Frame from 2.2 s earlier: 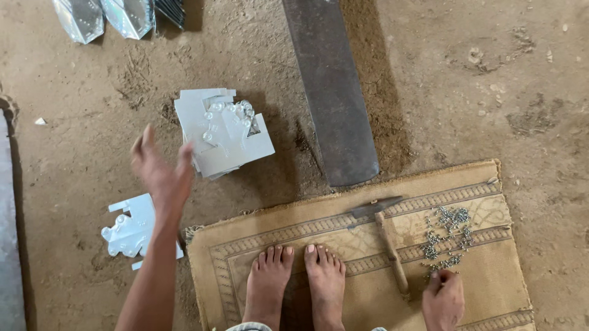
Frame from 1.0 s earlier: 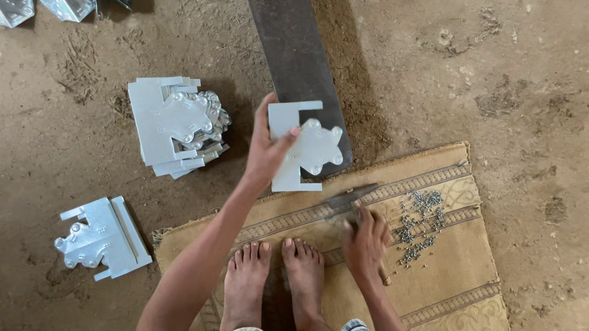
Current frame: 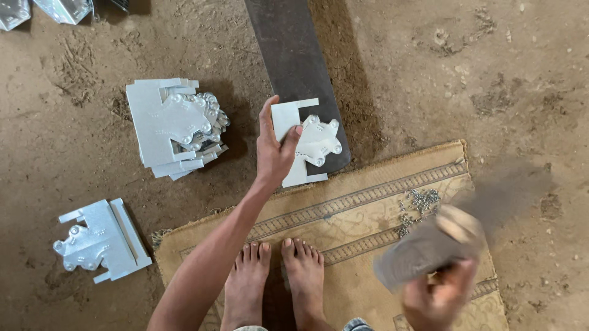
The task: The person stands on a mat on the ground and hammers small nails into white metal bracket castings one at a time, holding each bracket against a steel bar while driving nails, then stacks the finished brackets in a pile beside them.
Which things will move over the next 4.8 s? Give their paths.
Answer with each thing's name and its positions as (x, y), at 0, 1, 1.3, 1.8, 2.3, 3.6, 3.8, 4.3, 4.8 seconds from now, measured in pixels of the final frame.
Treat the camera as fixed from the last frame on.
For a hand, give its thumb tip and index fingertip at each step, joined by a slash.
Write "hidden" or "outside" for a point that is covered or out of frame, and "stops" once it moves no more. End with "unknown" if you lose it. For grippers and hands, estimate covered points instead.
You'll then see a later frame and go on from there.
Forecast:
wooden-handled hammer: (451, 248) (357, 235) (357, 235) (357, 235) (361, 230) (354, 229) (354, 229) (354, 229) (368, 233)
white metal bracket with star-shaped plate: (303, 143) (293, 153) (289, 153) (292, 148) (292, 151) (281, 164) (287, 174) (282, 172) (291, 175)
left hand: (300, 126)/(275, 96) (290, 136)/(267, 105) (290, 136)/(267, 105) (285, 128)/(264, 101) (289, 135)/(267, 102) (278, 144)/(263, 118) (289, 160)/(268, 125) (287, 157)/(269, 124) (297, 163)/(276, 125)
right hand: (420, 269)/(421, 256) (401, 215)/(407, 210) (421, 218)/(424, 218) (327, 176)/(330, 170) (370, 276)/(367, 272) (383, 231)/(384, 232) (397, 213)/(400, 212) (330, 179)/(333, 174) (372, 266)/(372, 261)

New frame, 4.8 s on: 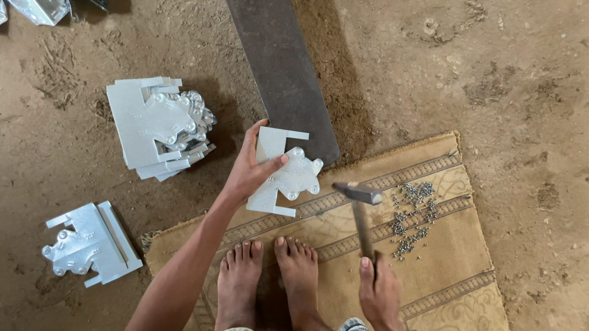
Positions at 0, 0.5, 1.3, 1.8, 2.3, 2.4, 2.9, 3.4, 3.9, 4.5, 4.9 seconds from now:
wooden-handled hammer: (363, 228) (374, 221) (338, 233) (338, 233) (338, 233) (338, 233) (338, 233) (338, 233) (338, 233) (363, 234) (363, 217)
white metal bracket with star-shaped plate: (282, 172) (280, 169) (273, 185) (269, 201) (270, 205) (271, 205) (261, 203) (290, 182) (283, 190) (292, 181) (292, 180)
left hand: (286, 159)/(264, 121) (284, 156)/(264, 120) (276, 171)/(257, 132) (271, 188)/(250, 149) (271, 193)/(251, 153) (273, 193)/(252, 153) (261, 193)/(239, 153) (291, 171)/(274, 127) (288, 176)/(277, 132) (297, 170)/(283, 126) (296, 169)/(284, 126)
right hand: (368, 262)/(369, 257) (377, 251)/(387, 241) (349, 260)/(346, 250) outside outside outside (349, 231)/(345, 221) (400, 207)/(402, 207) (322, 192)/(325, 185) (373, 270)/(370, 267) (379, 256)/(377, 256)

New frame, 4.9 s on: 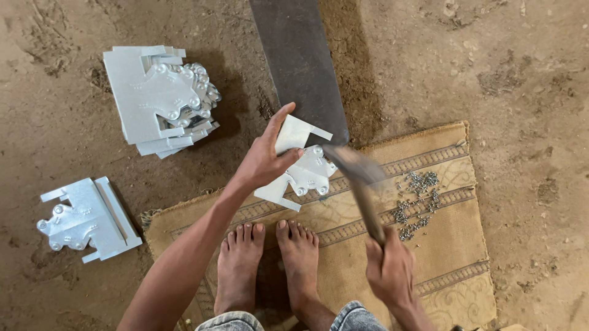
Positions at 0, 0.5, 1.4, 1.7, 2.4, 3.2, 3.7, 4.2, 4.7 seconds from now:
wooden-handled hammer: (366, 204) (359, 193) (465, 292) (349, 230) (334, 220) (334, 220) (334, 220) (334, 220) (353, 220)
white metal bracket with star-shaped plate: (296, 164) (299, 161) (297, 162) (294, 166) (288, 219) (88, 211) stops
white metal bracket with star-shaped plate: (149, 95) (149, 95) (149, 95) (149, 95) (149, 95) (149, 95) (136, 94) (271, 118) (301, 119)
left hand: (301, 152)/(290, 106) (301, 151)/(292, 103) (301, 151)/(292, 102) (302, 157)/(293, 105) (284, 210)/(277, 158) (113, 188)/(79, 159) (121, 85)/(87, 77) (258, 115)/(242, 93) (298, 118)/(264, 81)
right hand: (380, 243)/(377, 243) (374, 245)/(376, 244) (431, 270)/(422, 251) (353, 248)/(361, 246) (319, 208)/(315, 203) (393, 226)/(395, 230) (407, 231)/(408, 230) (320, 155)/(323, 147) (361, 252)/(362, 250)

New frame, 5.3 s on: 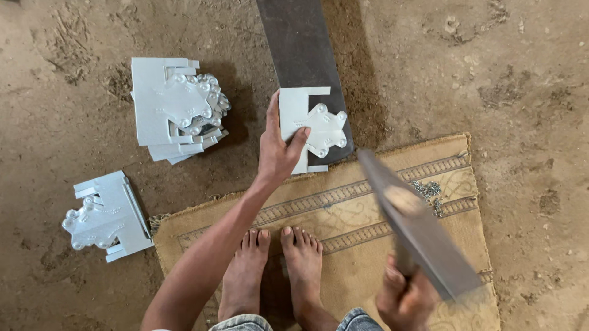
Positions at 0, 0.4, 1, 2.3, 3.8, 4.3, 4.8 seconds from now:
wooden-handled hammer: (408, 239) (469, 300) (361, 222) (381, 220) (347, 229) (347, 229) (351, 236)
white metal bracket with star-shaped plate: (310, 131) (311, 129) (294, 140) (298, 137) (295, 167) (290, 163) (289, 161)
left hand: (306, 129)/(275, 91) (307, 129)/(277, 90) (294, 140)/(267, 103) (295, 135)/(268, 96) (296, 160)/(272, 116) (292, 156)/(273, 114) (290, 156)/(271, 112)
right hand: (397, 254)/(403, 246) (418, 276)/(425, 262) (408, 209)/(408, 207) (379, 265)/(374, 261) (407, 206)/(407, 203) (329, 174)/(329, 166) (360, 255)/(367, 252)

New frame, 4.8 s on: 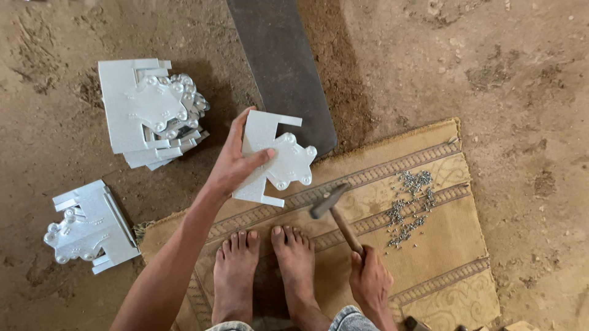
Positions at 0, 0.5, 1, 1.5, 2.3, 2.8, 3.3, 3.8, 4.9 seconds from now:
wooden-handled hammer: (344, 230) (348, 194) (356, 190) (368, 202) (342, 226) (351, 226) (351, 226) (351, 226) (390, 224)
white metal bracket with star-shaped plate: (273, 158) (275, 157) (274, 155) (275, 154) (279, 158) (290, 172) (289, 169) (273, 177) (284, 167)
left hand: (273, 153)/(252, 109) (275, 151)/(252, 105) (275, 150)/(255, 104) (276, 149)/(256, 102) (281, 153)/(262, 101) (294, 168)/(282, 115) (292, 167)/(283, 114) (277, 172)/(269, 117) (289, 163)/(280, 110)
right hand: (355, 248)/(362, 244) (362, 233)/(368, 229) (371, 231)/(376, 228) (378, 235)/(385, 229) (362, 241)/(368, 237) (408, 193)/(410, 190) (421, 200)/(422, 198) (312, 178)/(326, 158) (383, 256)/(387, 249)

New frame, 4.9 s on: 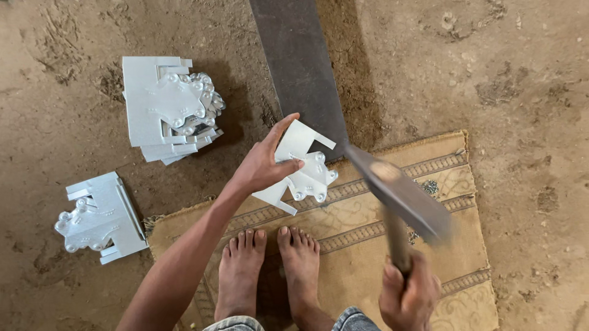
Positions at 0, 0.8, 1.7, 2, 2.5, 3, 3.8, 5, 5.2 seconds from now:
wooden-handled hammer: (398, 230) (375, 202) (340, 228) (340, 228) (340, 228) (340, 228) (409, 249) (351, 225) (351, 225)
white metal bracket with star-shaped plate: (296, 168) (299, 168) (96, 218) stops
white metal bracket with star-shaped plate: (162, 101) (162, 101) (162, 101) (161, 98) (137, 99) (193, 115) (305, 134) (292, 143) (293, 141)
left hand: (300, 165)/(294, 113) (302, 164)/(294, 111) (116, 180)/(96, 158) (166, 87)/(86, 50) (124, 90)/(109, 88) (187, 115)/(157, 102) (303, 130)/(271, 90) (291, 138)/(263, 99) (292, 136)/(263, 96)
right hand: (389, 261)/(393, 254) (374, 238)/(382, 229) (407, 230)/(409, 235) (413, 233)/(409, 234) (385, 227)/(384, 221) (323, 167)/(323, 163) (382, 264)/(380, 260) (401, 200)/(401, 197) (401, 192)/(403, 190)

